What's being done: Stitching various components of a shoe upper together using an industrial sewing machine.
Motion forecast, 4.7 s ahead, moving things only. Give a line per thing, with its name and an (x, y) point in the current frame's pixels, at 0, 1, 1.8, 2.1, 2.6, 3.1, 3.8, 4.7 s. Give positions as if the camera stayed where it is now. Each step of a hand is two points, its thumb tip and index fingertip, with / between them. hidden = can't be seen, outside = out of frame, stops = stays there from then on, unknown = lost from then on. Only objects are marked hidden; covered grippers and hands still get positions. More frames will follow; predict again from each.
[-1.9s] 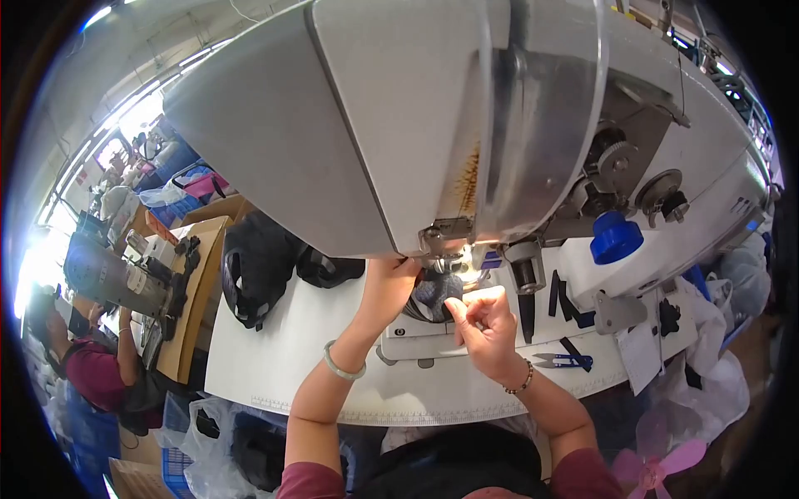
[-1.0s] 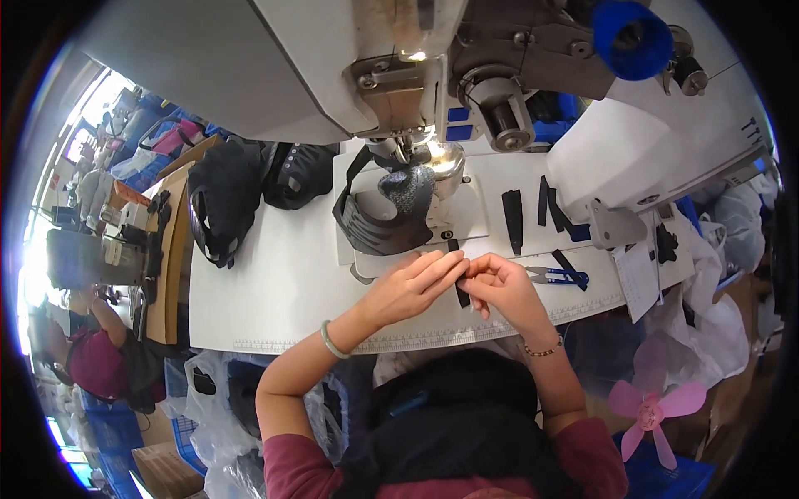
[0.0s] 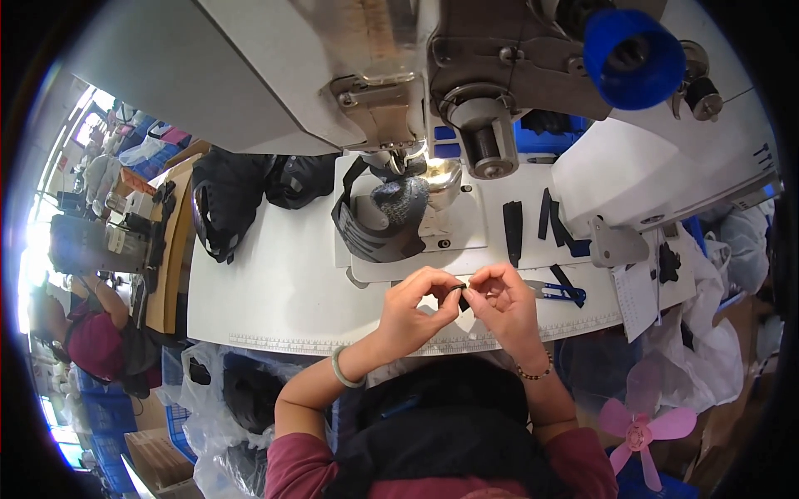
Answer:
black shoe upper: (383, 218) (383, 218) (383, 218) (383, 218) (365, 234) (373, 229) (373, 242) (276, 287)
short black webbing strip: (462, 298) (437, 265) (405, 197) (399, 197) (398, 207) (398, 201) (400, 195) hidden
left hand: (457, 297)/(456, 284) (419, 271)/(416, 262) (386, 191)/(390, 200) (387, 190)/(389, 199) (392, 183)/(400, 175) (391, 173)/(400, 172) (386, 169)/(395, 167) (290, 276)/(288, 243)
right hand: (467, 296)/(472, 284) (444, 292)/(453, 248) (416, 231)/(423, 204) (414, 229)/(418, 194) (413, 234)/(416, 198) (419, 225)/(423, 194) (420, 225)/(439, 210) (339, 287)/(319, 279)

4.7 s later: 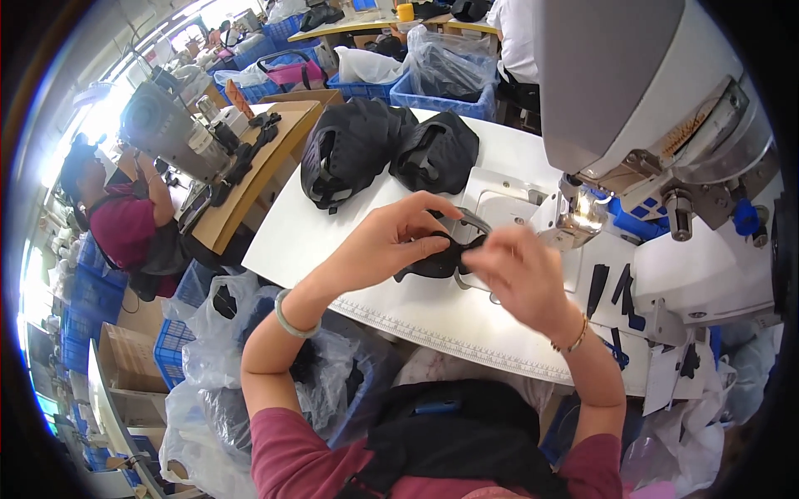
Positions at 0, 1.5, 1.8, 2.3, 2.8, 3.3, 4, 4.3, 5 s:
black shoe upper: (437, 249) (347, 152) stops
black shoe upper: (437, 152) (437, 152) (457, 143) (412, 116) (548, 234) (587, 232) (573, 234) (572, 223) (557, 230)
left hand: (441, 246)/(450, 216) (422, 171)/(416, 156) (455, 171)/(436, 150) (385, 139)/(392, 135) (479, 211)/(484, 203) (542, 187)/(537, 199) (530, 191)/(525, 179) (521, 254)/(526, 251) (571, 288)/(589, 279)
right hand: (481, 274)/(473, 259) (342, 245)/(340, 237) (423, 286)/(421, 272) (465, 280)/(475, 243) (508, 267)/(495, 270) (563, 237)/(547, 240) (617, 285)/(618, 283) (588, 298)/(595, 293) (594, 293)/(597, 294)

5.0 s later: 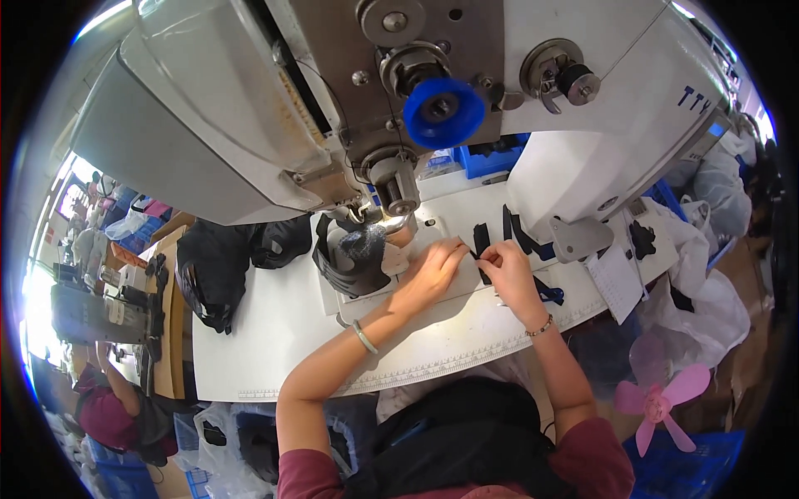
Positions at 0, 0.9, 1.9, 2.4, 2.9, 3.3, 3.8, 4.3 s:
black shoe upper: (352, 254) (352, 254) (352, 254) (352, 254) (352, 254) (352, 254) (352, 254) (333, 270)
short black webbing strip: (481, 256) (452, 295) (425, 298) (383, 273) (368, 238) (366, 238) (366, 242) (364, 252)
left hand: (455, 266)/(464, 249) (447, 295)/(446, 280) (416, 303)/(419, 305) (363, 278)/(367, 278) (348, 242)/(353, 240) (351, 240)/(356, 241) (354, 243)/(355, 242) (356, 232)/(361, 224)
right hand: (482, 256)/(486, 253) (457, 293)/(460, 286) (441, 310)/(432, 287) (416, 290)/(422, 252) (384, 261)/(405, 258) (388, 265)/(382, 236) (387, 268)/(376, 239) (385, 268)/(376, 242)

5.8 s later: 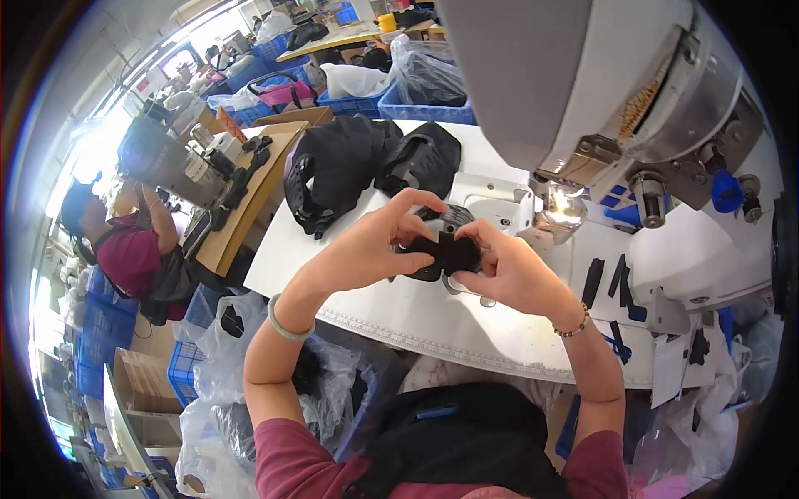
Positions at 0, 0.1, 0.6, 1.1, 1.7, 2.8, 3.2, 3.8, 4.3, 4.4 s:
black shoe upper: (439, 247) (435, 248) (432, 253) (410, 251) (407, 253) (402, 250) (349, 243) (336, 173) (322, 185) (322, 185)
short black webbing strip: (446, 247) (442, 248) (443, 287) (434, 284) (421, 296) (423, 292) (360, 306) hidden hidden hidden
left hand: (427, 261)/(442, 215) (421, 261)/(437, 211) (424, 255)/(427, 228) (367, 257)/(360, 243) (414, 303)/(425, 306) (421, 302)/(429, 299) (308, 249)/(314, 230) (333, 163)/(328, 154) (426, 171)/(408, 162) (420, 161)/(405, 162)
right hand: (463, 282)/(463, 242) (456, 284)/(456, 244) (464, 300)/(445, 297) (444, 291)/(434, 273) (430, 301)/(422, 293) (436, 287)/(432, 282) (386, 320)/(370, 295) (332, 249)/(331, 236) (444, 307)/(434, 293) (452, 314)/(437, 297)

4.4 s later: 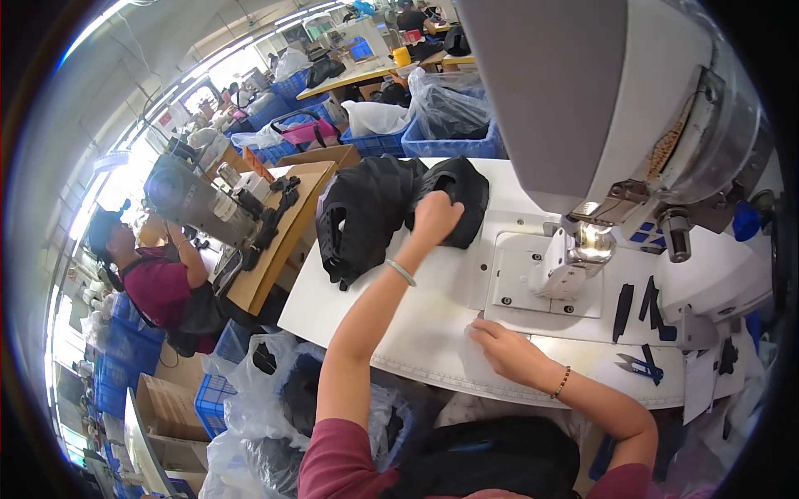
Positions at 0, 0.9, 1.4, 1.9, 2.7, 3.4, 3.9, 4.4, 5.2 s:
black shoe upper: (454, 200) (530, 267) (572, 275) (573, 270) (564, 272) stops
short black webbing strip: hidden hidden hidden hidden (628, 308) (589, 328) (570, 348) (585, 357) (592, 357)
left hand: (454, 199)/(439, 200) (530, 265)/(524, 269) (559, 242)/(557, 241) (550, 230)/(554, 236) (444, 269)/(445, 241) (550, 353)/(554, 344) (561, 335)/(568, 325) (555, 361)/(572, 358) (573, 344)/(589, 335)
right hand: (491, 351)/(477, 335) (537, 317)/(531, 313) (576, 275)/(556, 286) (574, 278)/(558, 294) (573, 328)/(573, 320) (588, 349)/(596, 346) (569, 358)/(573, 355) (587, 357)/(575, 360) (591, 354)/(592, 350)

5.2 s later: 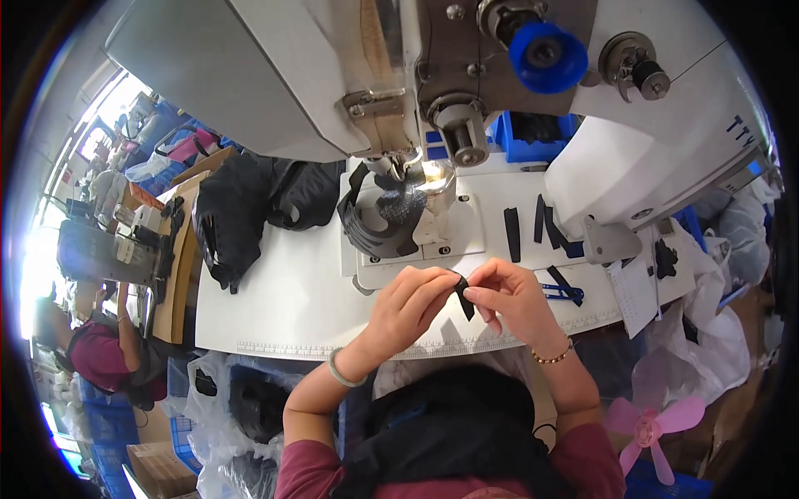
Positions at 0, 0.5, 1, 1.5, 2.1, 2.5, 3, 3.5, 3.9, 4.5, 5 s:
black shoe upper: (381, 215) (381, 215) (381, 215) (381, 215) (381, 215) (381, 215) (381, 215) (367, 227) (369, 226) (367, 226) (374, 226)
short black webbing strip: (463, 297) (454, 286) (440, 280) (443, 276) (403, 200) (398, 200) (397, 200) (399, 211) (399, 213) (397, 210) (403, 198)
left hand: (446, 287)/(456, 275) (449, 286)/(448, 271) (435, 279)/(433, 270) (427, 277)/(428, 277) (384, 197)/(388, 203) (387, 198)/(387, 206) (387, 199)/(387, 207) (399, 195)/(402, 191) (403, 193)/(406, 186) (398, 191)/(405, 188) (390, 179)/(396, 178)
right hand: (470, 293)/(471, 289) (461, 286)/(463, 277) (449, 284)/(452, 278) (455, 291)/(449, 264) (422, 217)/(448, 221) (419, 227)/(424, 201) (426, 218)/(422, 200) (423, 223)/(419, 200) (423, 232)/(417, 206) (422, 226)/(418, 204) (424, 222)/(432, 214)

